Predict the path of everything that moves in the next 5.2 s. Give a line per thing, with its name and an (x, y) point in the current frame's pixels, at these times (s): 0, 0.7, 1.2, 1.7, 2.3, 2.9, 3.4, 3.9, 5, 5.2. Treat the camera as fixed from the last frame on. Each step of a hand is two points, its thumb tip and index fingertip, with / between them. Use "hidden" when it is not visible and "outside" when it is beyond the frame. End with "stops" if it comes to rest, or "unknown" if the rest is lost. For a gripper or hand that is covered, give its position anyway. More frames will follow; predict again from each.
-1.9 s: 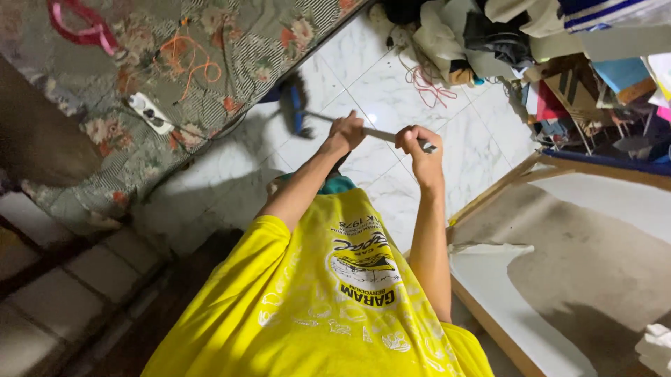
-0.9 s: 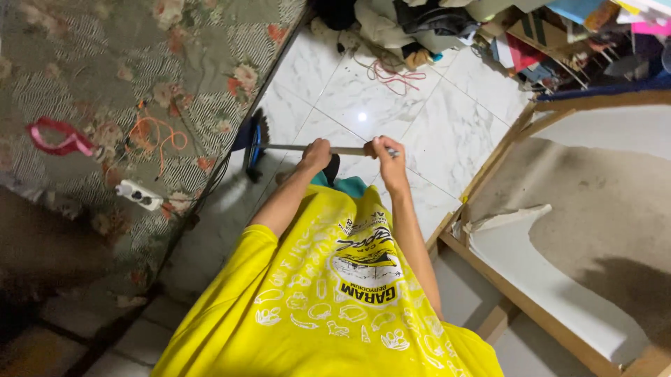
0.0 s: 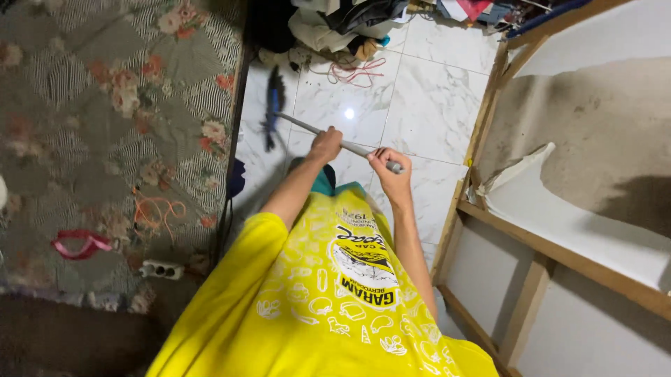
broom with grey handle and blue head: (310, 129) (280, 154) (315, 127) (342, 133) (314, 121) (303, 125) (322, 129) (300, 114) (388, 115) (375, 93)
left hand: (338, 146)/(338, 143) (316, 159)/(313, 156) (349, 148)/(348, 143) (365, 152)/(363, 149) (340, 142)/(337, 135) (338, 143)/(335, 139) (354, 145)/(350, 143) (327, 133)/(323, 130) (400, 141)/(400, 133) (389, 128)/(384, 121)
right hand: (370, 158)/(382, 169) (351, 150)/(349, 162) (383, 159)/(388, 176) (394, 170)/(399, 184) (396, 170)/(393, 180) (395, 147)/(388, 159) (397, 161)/(402, 174) (363, 154)/(361, 163) (450, 173)/(449, 191) (450, 162)/(438, 168)

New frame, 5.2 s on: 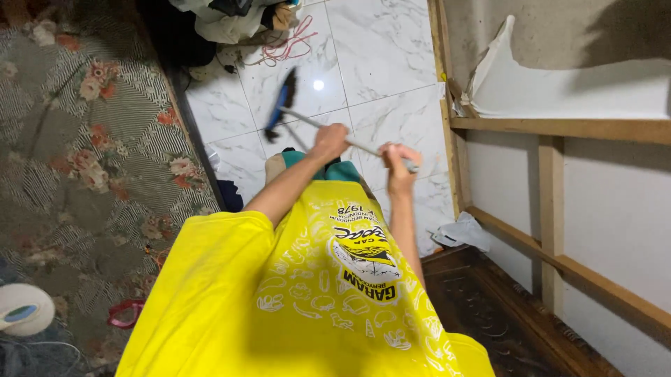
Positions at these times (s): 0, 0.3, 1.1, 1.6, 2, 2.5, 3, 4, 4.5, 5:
broom with grey handle and blue head: (312, 123) (303, 120) (339, 94) (374, 74) (392, 95) (414, 77) (402, 102) (404, 113) (397, 123) (385, 101)
left hand: (349, 145)/(342, 141) (330, 140)/(335, 137) (360, 120)/(349, 121) (376, 113)/(376, 109) (394, 129)/(387, 125) (404, 116)/(402, 112) (381, 138)/(383, 136) (380, 148)/(381, 141) (367, 142)/(373, 140) (361, 128)/(363, 123)
right hand: (391, 147)/(386, 157) (386, 145)/(385, 165) (383, 129)/(387, 140) (425, 130)/(417, 139) (428, 145)/(427, 154) (438, 140)/(432, 147) (421, 171)/(413, 171) (432, 189)/(417, 190) (408, 184)/(407, 186) (402, 181)/(397, 176)

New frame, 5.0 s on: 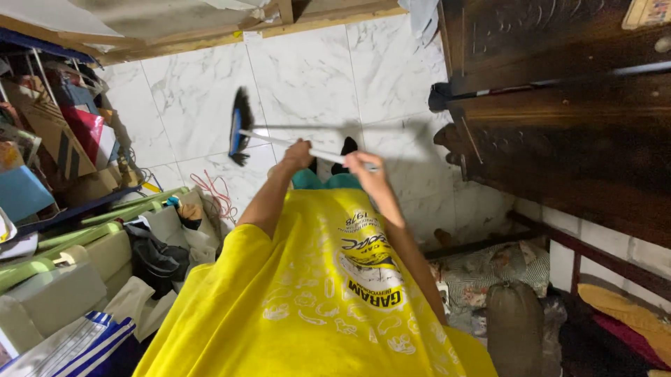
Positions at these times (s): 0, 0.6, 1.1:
broom with grey handle and blue head: (283, 143) (329, 131) (322, 133)
left hand: (313, 155)/(311, 150) (363, 148)/(357, 143) (352, 149)/(347, 133)
right hand: (354, 158)/(349, 161) (399, 148)/(397, 157) (390, 145)/(384, 150)

